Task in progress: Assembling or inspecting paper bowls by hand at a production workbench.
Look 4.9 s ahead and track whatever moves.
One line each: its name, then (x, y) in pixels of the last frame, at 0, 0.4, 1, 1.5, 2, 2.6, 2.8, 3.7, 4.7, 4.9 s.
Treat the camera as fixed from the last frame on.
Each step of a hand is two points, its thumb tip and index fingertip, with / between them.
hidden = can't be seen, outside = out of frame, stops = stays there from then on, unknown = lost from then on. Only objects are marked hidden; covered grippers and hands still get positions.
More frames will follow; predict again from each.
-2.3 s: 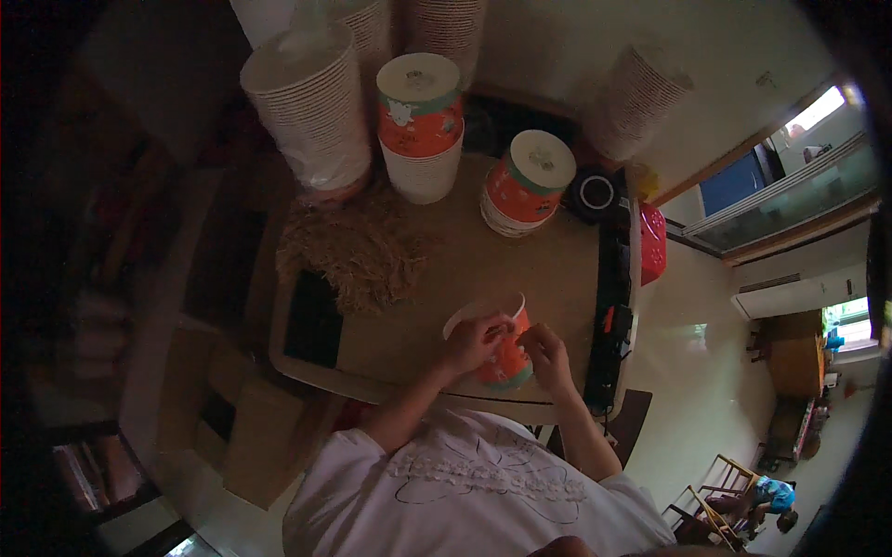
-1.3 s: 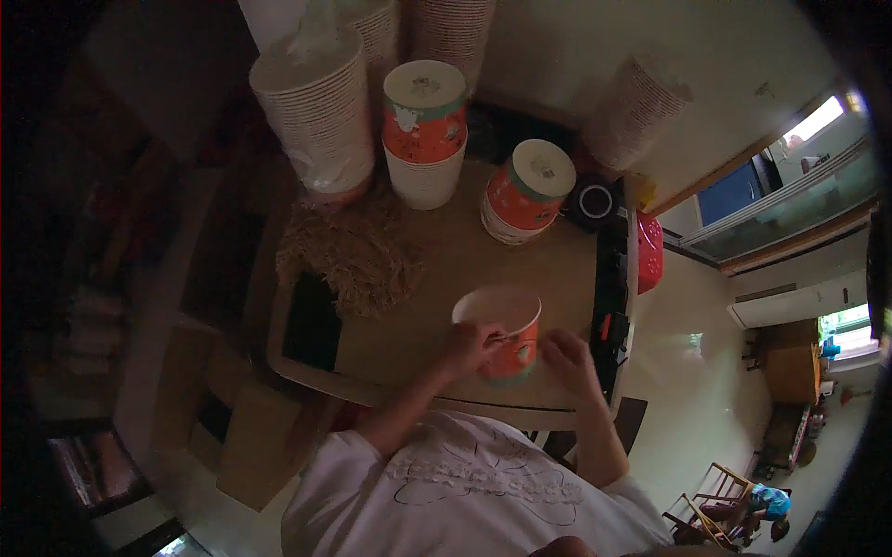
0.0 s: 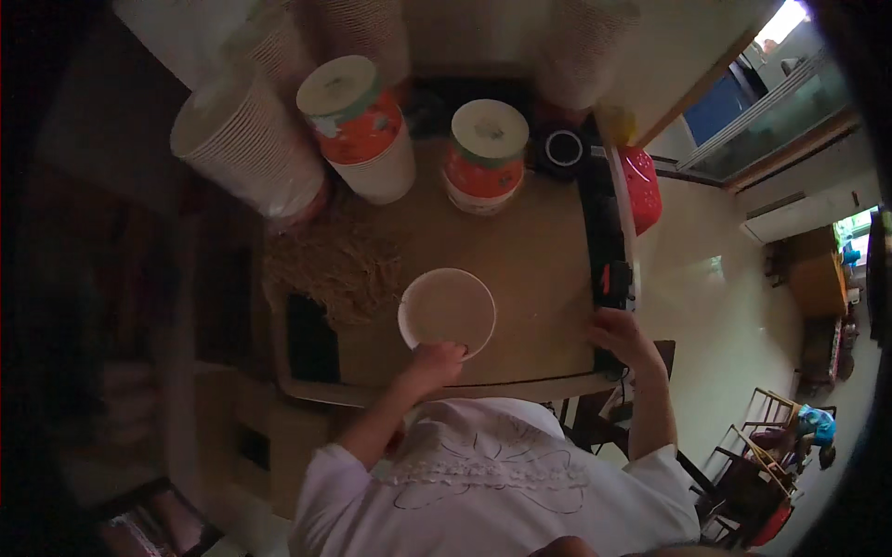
orange paper bowl with white interior: (447, 315) (449, 315) (449, 315) (468, 302) (468, 296) (467, 308) (467, 300) (471, 293) (472, 299) (474, 302)
left hand: (461, 363)/(463, 356) (519, 370)/(525, 344) (510, 366)/(509, 357) (465, 330)/(462, 319) (468, 336)/(472, 320) (465, 339)/(467, 323) (472, 335)/(473, 321) (479, 327)/(484, 310) (511, 318)/(514, 311) (517, 318)/(516, 316)
right hand: (590, 330)/(588, 329) (534, 371)/(533, 371) (523, 334)/(522, 335) (499, 329)/(494, 328) (493, 327)/(492, 328) (491, 335)/(489, 328) (488, 331)/(491, 325) (498, 322)/(499, 319) (521, 320)/(515, 314) (527, 323)/(520, 316)

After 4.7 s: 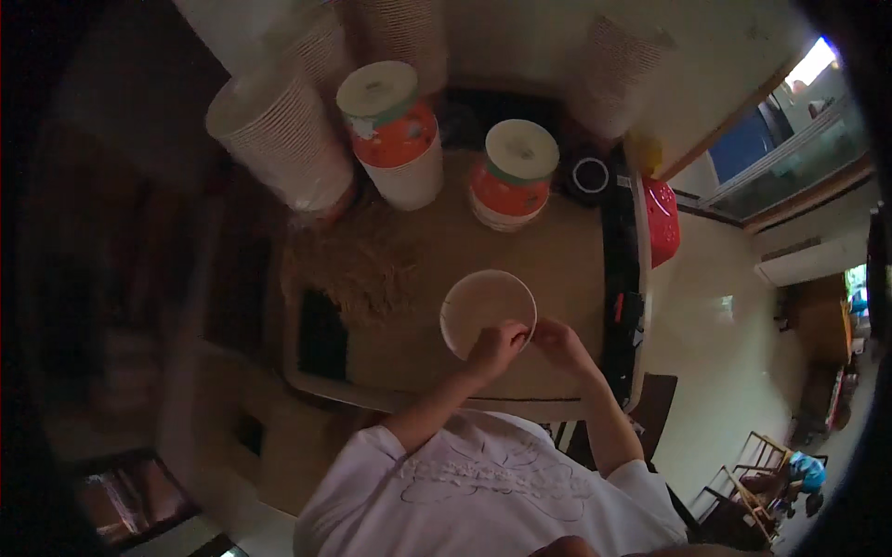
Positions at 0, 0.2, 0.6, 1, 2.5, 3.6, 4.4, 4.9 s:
right hand: (532, 341)/(527, 333) (537, 344)/(531, 337) (538, 346)/(536, 338) (539, 342)/(540, 330) (525, 355)/(527, 352) (531, 359)/(534, 353) (530, 350)/(532, 350) (527, 348)/(524, 345)

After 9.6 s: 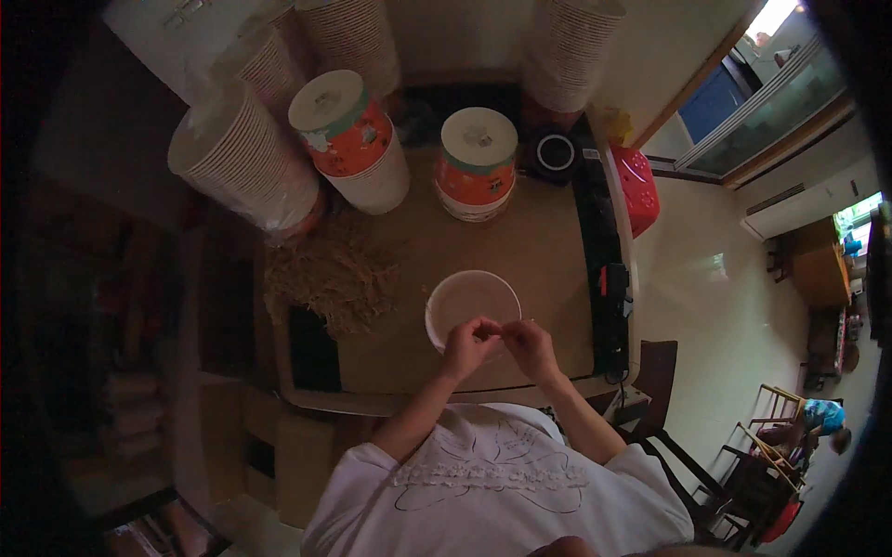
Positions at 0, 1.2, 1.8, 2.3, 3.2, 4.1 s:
left hand: (497, 335)/(496, 330) (494, 327)/(494, 328) (496, 324)/(492, 326) (494, 322)/(490, 323) (503, 366)/(504, 361) (489, 375)/(491, 370)

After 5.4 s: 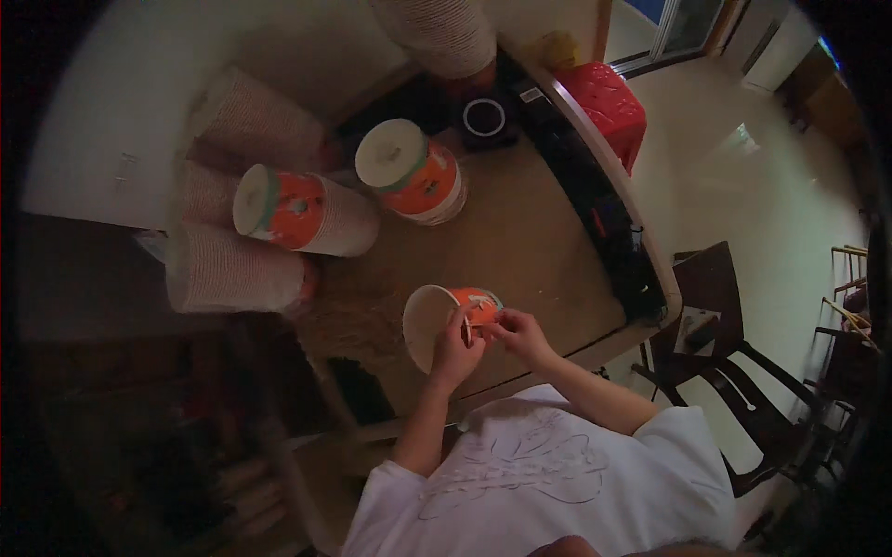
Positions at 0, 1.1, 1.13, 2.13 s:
left hand: (475, 335)/(478, 309) (477, 345)/(474, 339) stops
right hand: (491, 325)/(490, 326) (489, 337)/(490, 336) (489, 338)/(491, 336) (500, 352)/(503, 345)

